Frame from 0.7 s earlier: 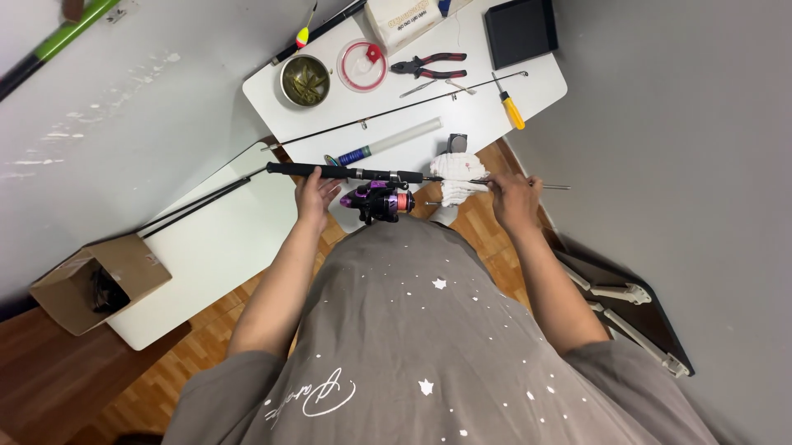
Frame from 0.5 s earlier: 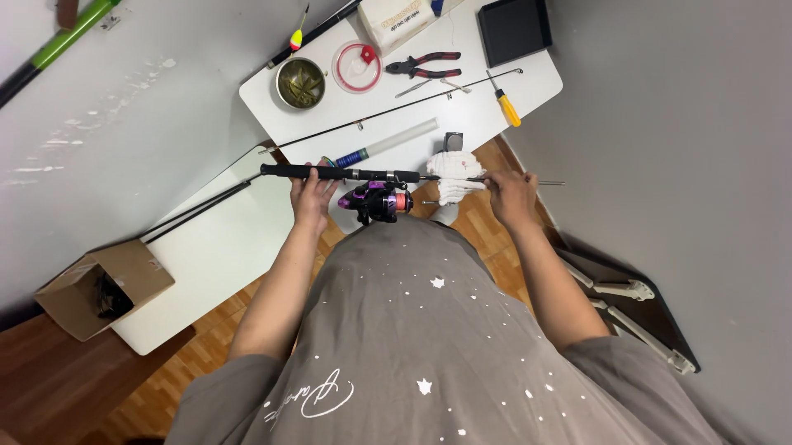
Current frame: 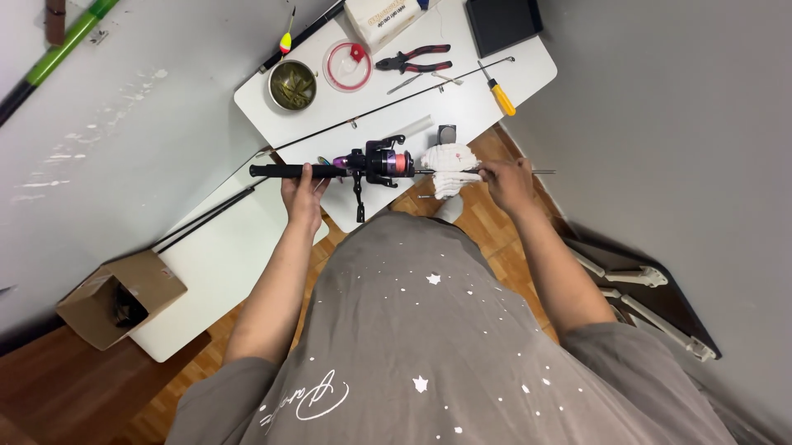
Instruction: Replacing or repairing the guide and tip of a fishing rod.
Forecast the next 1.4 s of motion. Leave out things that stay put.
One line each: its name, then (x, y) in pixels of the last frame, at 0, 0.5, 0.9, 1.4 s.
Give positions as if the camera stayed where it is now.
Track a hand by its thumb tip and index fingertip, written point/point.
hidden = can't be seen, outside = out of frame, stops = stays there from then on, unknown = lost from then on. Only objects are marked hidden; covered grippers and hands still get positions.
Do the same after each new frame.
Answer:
left hand: (307, 166)/(305, 167) (311, 165)/(308, 162) (307, 167)/(306, 165) (307, 145)/(317, 160)

